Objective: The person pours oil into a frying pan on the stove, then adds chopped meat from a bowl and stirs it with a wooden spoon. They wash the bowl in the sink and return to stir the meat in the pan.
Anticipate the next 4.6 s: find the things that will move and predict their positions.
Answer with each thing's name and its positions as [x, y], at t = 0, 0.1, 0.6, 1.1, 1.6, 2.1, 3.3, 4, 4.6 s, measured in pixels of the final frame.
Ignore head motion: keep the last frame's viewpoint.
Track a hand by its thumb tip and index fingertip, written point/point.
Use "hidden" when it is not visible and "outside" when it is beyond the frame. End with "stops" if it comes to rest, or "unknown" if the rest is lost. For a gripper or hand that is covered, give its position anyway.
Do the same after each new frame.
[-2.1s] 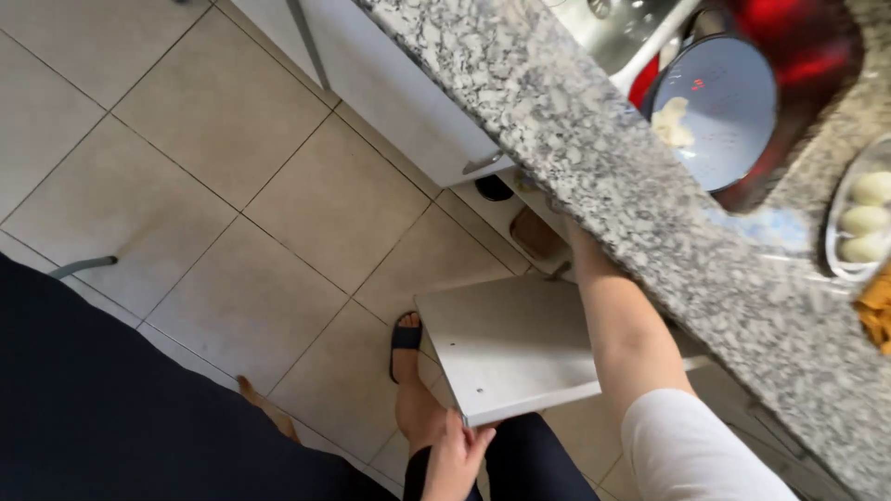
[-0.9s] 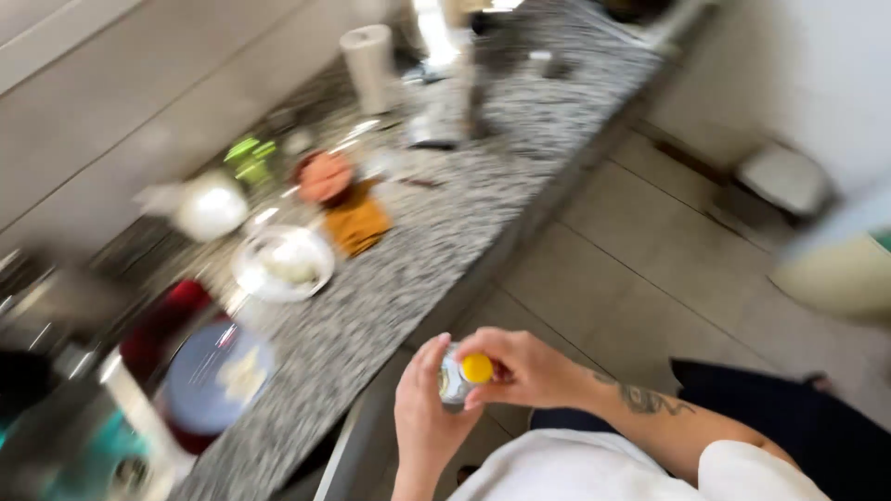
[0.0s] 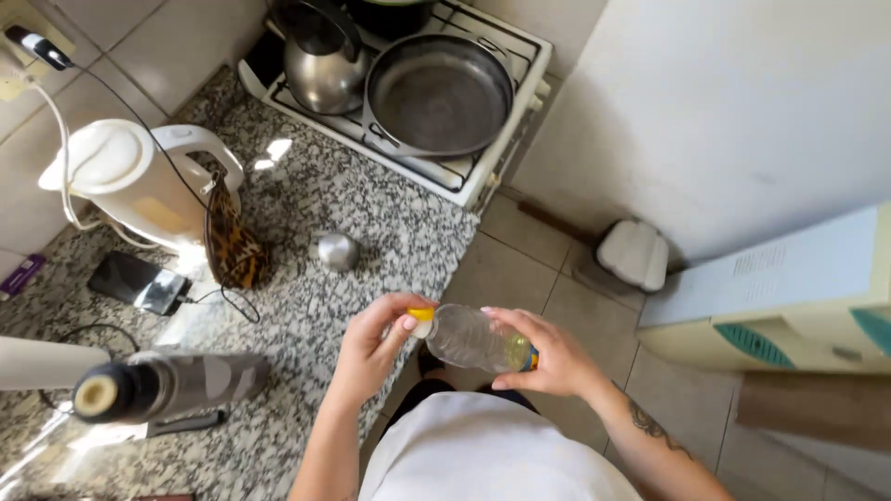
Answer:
clear plastic oil bottle: [480, 340] [481, 287] [516, 96] [452, 50] outside outside outside outside outside
yellow bottle cap: [420, 313] [413, 259] [353, 257] [389, 278] [389, 294] [391, 290] [387, 304] [382, 314] [374, 324]
left hand: [414, 316]/[428, 306] [414, 264]/[416, 253] [361, 253]/[353, 245] [396, 272]/[386, 266] [395, 289]/[387, 285] [397, 286]/[390, 282] [399, 296]/[374, 289] [394, 304]/[379, 301] [383, 319]/[370, 310]
right hand: [492, 392]/[487, 312] [495, 337]/[490, 264] [548, 120]/[530, 73] [488, 56]/[423, 46] [521, 21]/[479, 3] outside outside outside outside

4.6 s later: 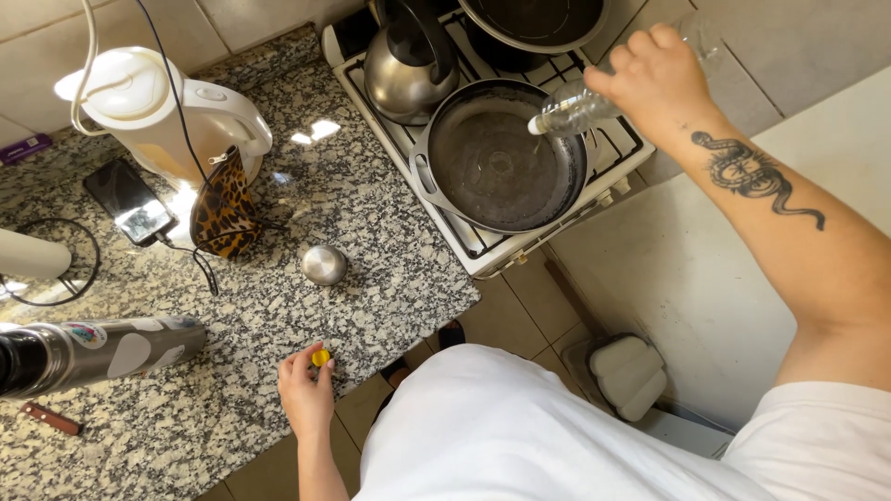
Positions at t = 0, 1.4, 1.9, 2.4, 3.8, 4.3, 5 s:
clear plastic oil bottle: [613, 86] [350, 179] [314, 185] stops
yellow bottle cap: [320, 358] [325, 333] stops
left hand: [329, 361]/[322, 345] [321, 414]/[301, 407] outside outside outside outside outside
right hand: [643, 108]/[605, 79] [345, 224]/[348, 161] [347, 223]/[367, 178] [254, 373]/[256, 355] [356, 432]/[351, 424] outside outside

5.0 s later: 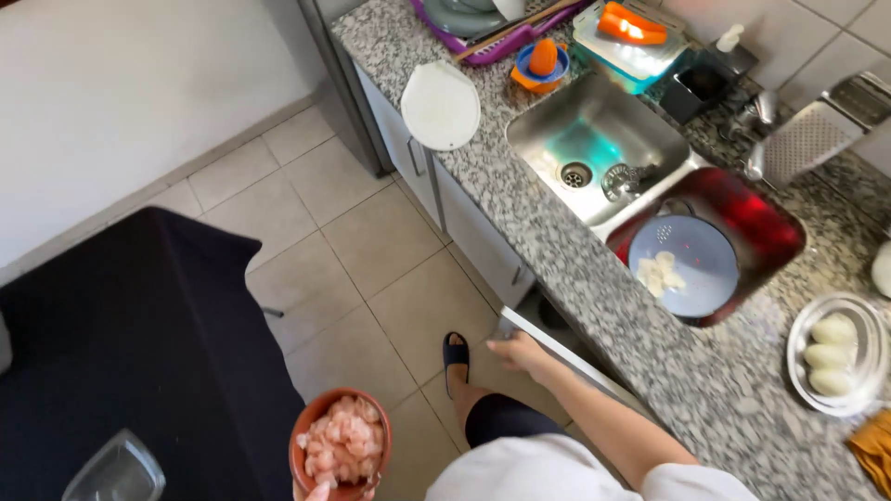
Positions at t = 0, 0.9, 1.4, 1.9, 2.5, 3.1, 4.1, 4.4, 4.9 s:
terracotta bowl: [340, 443] hidden hidden [522, 174] [686, 479] outside outside outside outside
chopped raw meat: [341, 440] hidden hidden [524, 174] [689, 486] outside outside outside outside
wooden spoon: [512, 29] outside outside [554, 343] outside outside hidden hidden hidden
right hand: [490, 339]/[508, 335] [466, 20]/[479, 16] [488, 24]/[497, 22] [462, 342]/[487, 357] outside outside unknown

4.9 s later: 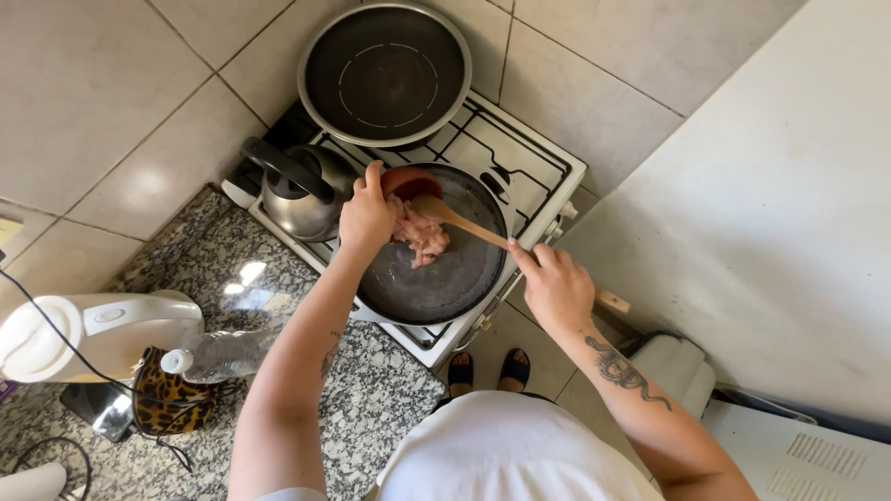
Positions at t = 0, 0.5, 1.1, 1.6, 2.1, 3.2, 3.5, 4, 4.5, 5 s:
terracotta bowl: [408, 192] [413, 194] hidden hidden hidden [420, 205] [405, 213] [377, 228] [378, 248] [360, 322]
chopped raw meat: [420, 234] [428, 235] [435, 255] [433, 264] [431, 274] [438, 248] [443, 246] [439, 242] [441, 246] [436, 239]
wooden spoon: [504, 244] [508, 237] [494, 256] [525, 276] [524, 277] [513, 242] [538, 258] [535, 272] [538, 271] [533, 253]
left hand: [385, 203]/[379, 167] [395, 207]/[398, 171] unknown
right hand: [537, 271]/[513, 245] [542, 263]/[519, 240] [533, 270]/[511, 255] [541, 280]/[525, 269] [545, 284]/[532, 270] [544, 259]/[518, 237] [565, 269]/[541, 252] [557, 283]/[539, 271] [555, 281]/[541, 268] [573, 274]/[562, 264]

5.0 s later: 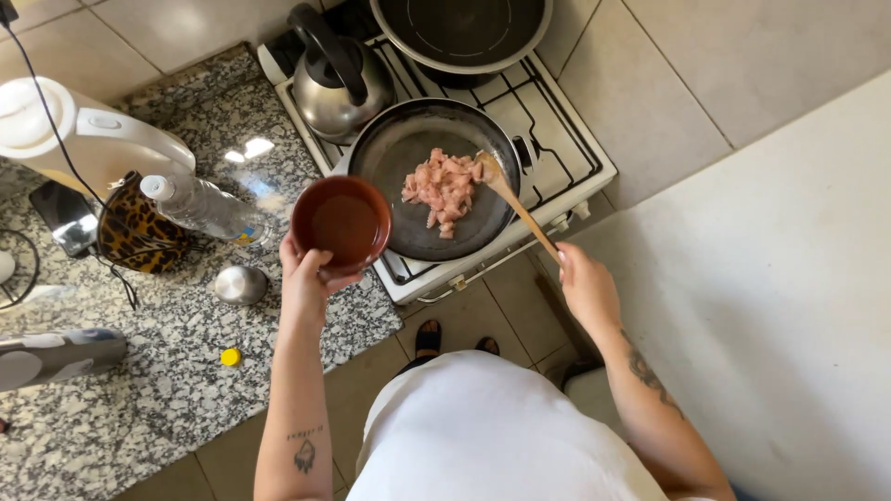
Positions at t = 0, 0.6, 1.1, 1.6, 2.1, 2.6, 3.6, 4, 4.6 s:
terracotta bowl: [341, 224] [328, 284] [281, 422] outside outside outside outside outside outside
wooden spoon: [533, 227] [548, 219] [523, 246] outside outside outside outside outside outside
left hand: [324, 255]/[301, 227] [318, 319]/[292, 294] [292, 470]/[267, 451] outside outside outside outside outside outside
right hand: [563, 260]/[557, 249] [582, 255]/[573, 241] [534, 283]/[529, 271] outside outside outside outside outside outside

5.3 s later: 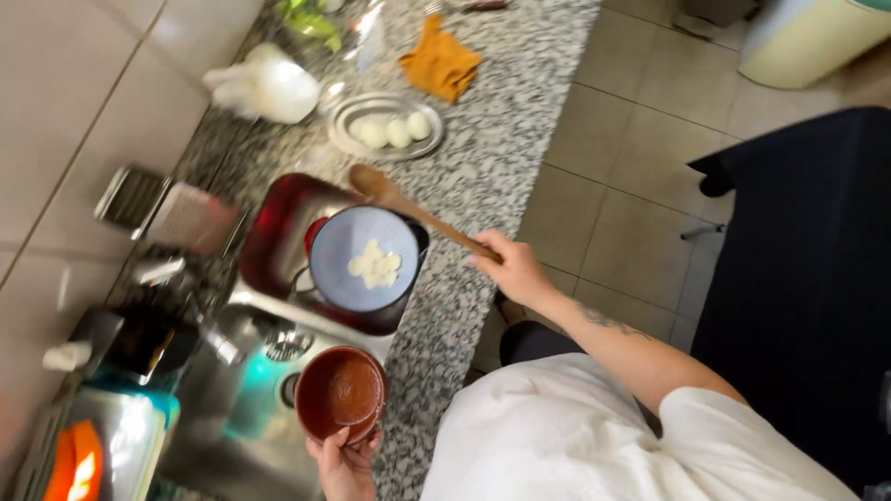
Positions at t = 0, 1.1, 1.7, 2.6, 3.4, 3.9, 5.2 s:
terracotta bowl: [341, 395] outside outside outside outside outside outside
wooden spoon: [434, 223] outside outside outside outside outside outside
left hand: [346, 428]/[318, 414] outside outside outside outside outside outside
right hand: [470, 257]/[469, 249] outside outside outside outside outside outside

